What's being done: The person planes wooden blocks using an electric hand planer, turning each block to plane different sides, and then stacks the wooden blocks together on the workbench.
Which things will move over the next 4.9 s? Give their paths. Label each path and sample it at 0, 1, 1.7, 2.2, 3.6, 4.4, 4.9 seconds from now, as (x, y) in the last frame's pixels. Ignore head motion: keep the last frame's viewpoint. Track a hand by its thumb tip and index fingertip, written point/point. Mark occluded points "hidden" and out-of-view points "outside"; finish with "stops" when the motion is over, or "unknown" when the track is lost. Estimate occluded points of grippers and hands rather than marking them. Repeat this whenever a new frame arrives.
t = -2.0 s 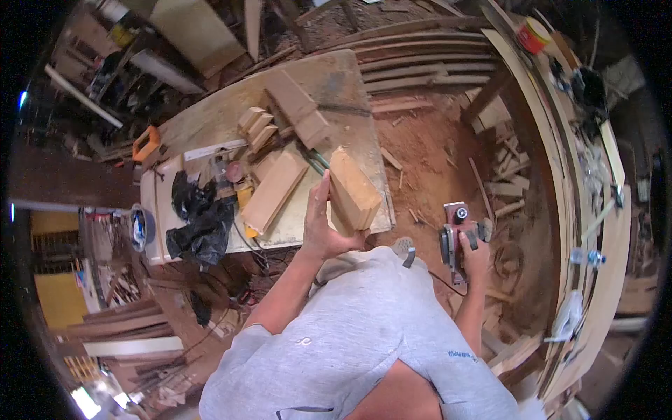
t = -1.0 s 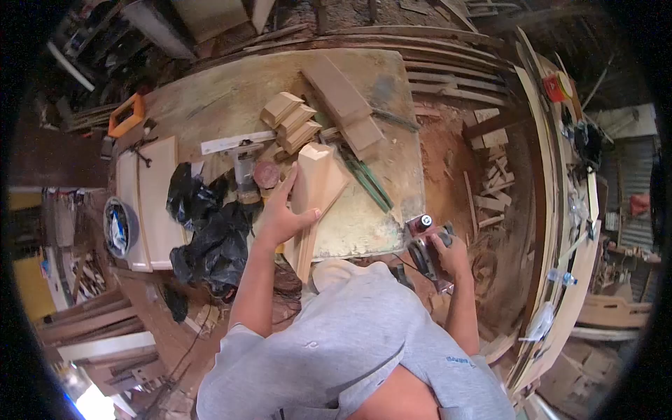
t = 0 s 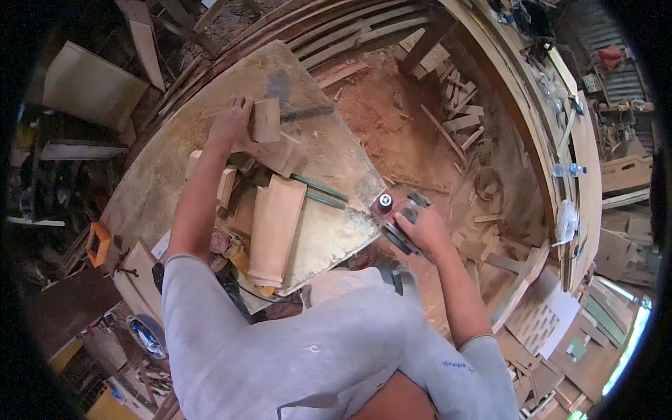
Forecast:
red electric hand planer: (399, 220) (476, 211) (434, 195) (426, 177) (425, 173) (444, 203) (433, 181)
brown wooden block: (250, 121) (392, 202) (379, 207) stops
left hand: (253, 148)/(251, 103) (408, 213)/(393, 174) (395, 219)/(378, 184) stops
right hand: (398, 216)/(408, 210) (477, 217)/(479, 210) (447, 178)/(442, 188) (436, 155)/(432, 163) (435, 150)/(431, 160) (457, 191)/(450, 199) (443, 167)/(439, 173)

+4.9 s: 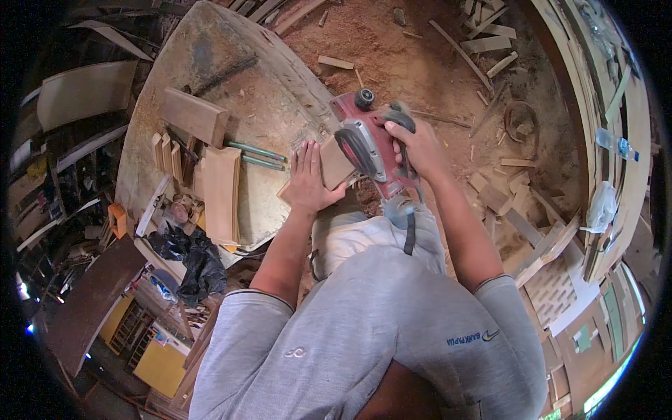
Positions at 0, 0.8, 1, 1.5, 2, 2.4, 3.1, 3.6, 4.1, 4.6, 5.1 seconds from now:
red electric hand planer: (373, 145) (360, 110) (394, 108) (488, 183) (473, 172) (446, 184) (384, 173) (369, 149) (359, 131) (427, 134) (482, 192)
brown wooden block: (321, 170) (327, 169) (331, 164) (318, 182) (290, 205) (321, 181) (319, 177) (319, 179) (323, 176) (330, 170) (332, 191)
left hand: (342, 182)/(314, 143) (344, 183)/(317, 144) (345, 184)/(317, 144) (346, 211)/(284, 174) (331, 223)/(260, 202) (339, 198)/(306, 159) (343, 190)/(319, 147) (344, 189)/(319, 148) (343, 189)/(320, 147) (358, 167)/(327, 128) (349, 182)/(330, 159)
right hand: (388, 124)/(388, 130) (368, 77)/(372, 88) (411, 79)/(407, 90) (506, 169)/(504, 167) (491, 160)/(486, 167) (465, 174)/(465, 180) (404, 156)/(400, 158) (389, 124)/(393, 135) (374, 97)/(379, 109) (447, 119)/(441, 123) (501, 187)/(497, 187)

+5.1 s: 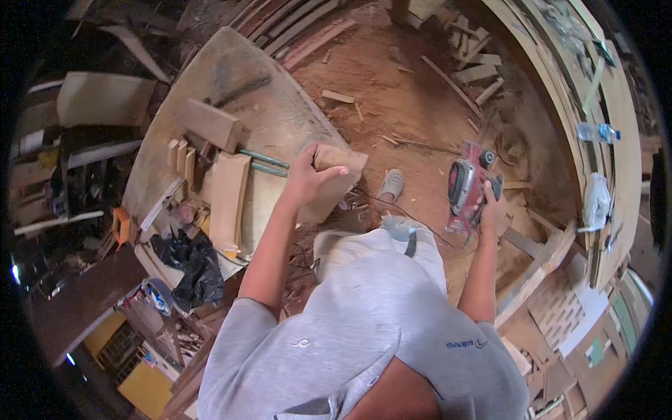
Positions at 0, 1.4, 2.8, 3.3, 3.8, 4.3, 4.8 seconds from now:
red electric hand planer: (470, 189) (417, 169) (354, 121) (387, 172) (366, 150) (360, 133) (389, 126)
brown wooden block: (331, 181) (314, 183) (321, 174) (322, 171) (321, 173) (322, 173) (327, 168)
left hand: (345, 171)/(330, 154) (330, 200)/(303, 166) (343, 185)/(314, 150) stops
right hand: (487, 181)/(484, 184) (430, 157)/(433, 168) (362, 91)/(363, 103) (403, 158)/(405, 170) (379, 132)/(378, 135) (367, 109)/(368, 114) (413, 100)/(401, 122)

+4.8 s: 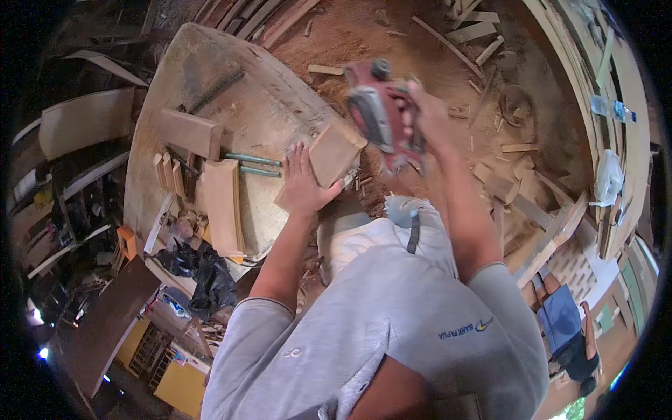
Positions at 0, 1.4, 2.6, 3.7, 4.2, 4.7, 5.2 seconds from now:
red electric hand planer: (384, 115) (356, 129) (383, 168) (347, 126) (348, 108) (465, 146) (478, 172)
brown wooden block: (320, 165) (318, 169) (317, 165) (314, 172) (316, 167) (318, 169) (289, 253)
left hand: (340, 180)/(304, 147) (340, 179)/(304, 145) (338, 180)/(305, 145) (338, 178)/(303, 144) (338, 178)/(304, 145) (337, 184)/(309, 147) (319, 290)/(252, 252)
right hand: (410, 83)/(398, 108) (367, 90)/(366, 103) (400, 137)/(404, 163) (356, 87)/(355, 101) (354, 60)/(354, 82) (470, 129)/(473, 139) (480, 156)/(488, 151)

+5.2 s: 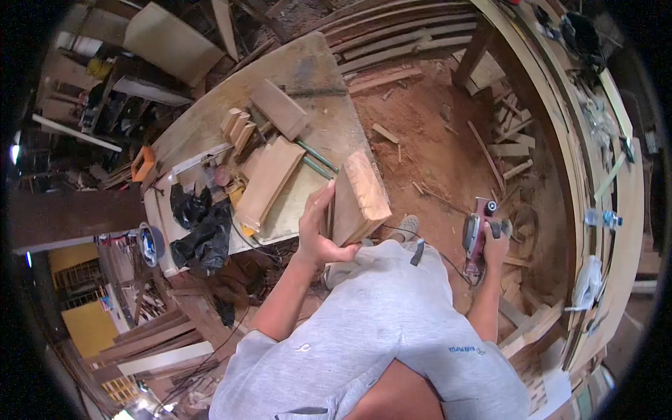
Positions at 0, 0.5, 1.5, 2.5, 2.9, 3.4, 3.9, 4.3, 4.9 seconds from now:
red electric hand planer: (481, 239) (466, 204) (410, 189) (402, 165) (401, 155) (463, 205) (446, 211) (375, 190) (356, 189)
brown wooden block: (357, 199) (361, 198) (352, 201) (350, 203) (351, 200) (358, 193) (321, 188) (283, 178) (292, 190)
left hand: (356, 245)/(332, 184) (351, 232)/(330, 187) (370, 204)/(368, 168) (371, 204)/(368, 169) (370, 204)/(368, 168) (366, 206)/(363, 167) (312, 214)/(270, 173) (272, 187)/(247, 156) (273, 168)/(267, 135)
right hand: (487, 225)/(493, 227) (471, 201)/(480, 200) (428, 177)/(424, 186) (417, 148)/(418, 159) (414, 132)/(412, 142) (470, 196)/(474, 199) (451, 206)/(460, 209) (376, 184)/(392, 180) (357, 183)/(374, 181)

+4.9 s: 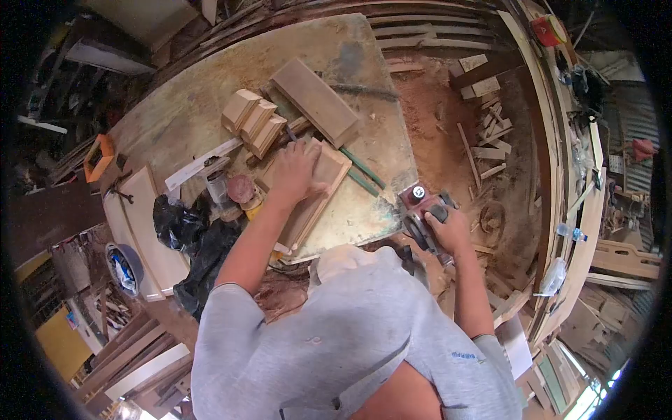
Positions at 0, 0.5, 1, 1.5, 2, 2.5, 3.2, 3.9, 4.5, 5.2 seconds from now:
red electric hand planer: (424, 218) (425, 220) (428, 221) (458, 230) (484, 236) (465, 222) (461, 188) (470, 228) (463, 196) (477, 192)
brown wooden block: (315, 102) (315, 102) (317, 107) (434, 148) (415, 208) (415, 206) (412, 208) (415, 205) (412, 209) (419, 204)
left hand: (326, 187)/(318, 144) (309, 136)/(320, 109) (303, 113)/(330, 91) (423, 182)/(430, 127) (422, 226)/(418, 190) stops
right hand: (430, 215)/(439, 211) (427, 215)/(436, 211) (430, 223)/(439, 215) (462, 234)/(466, 227) (489, 241)/(490, 233) (479, 214)/(472, 221) (474, 171)/(467, 177) (484, 220)/(475, 225) (475, 182)/(469, 183) (490, 179)/(482, 184)

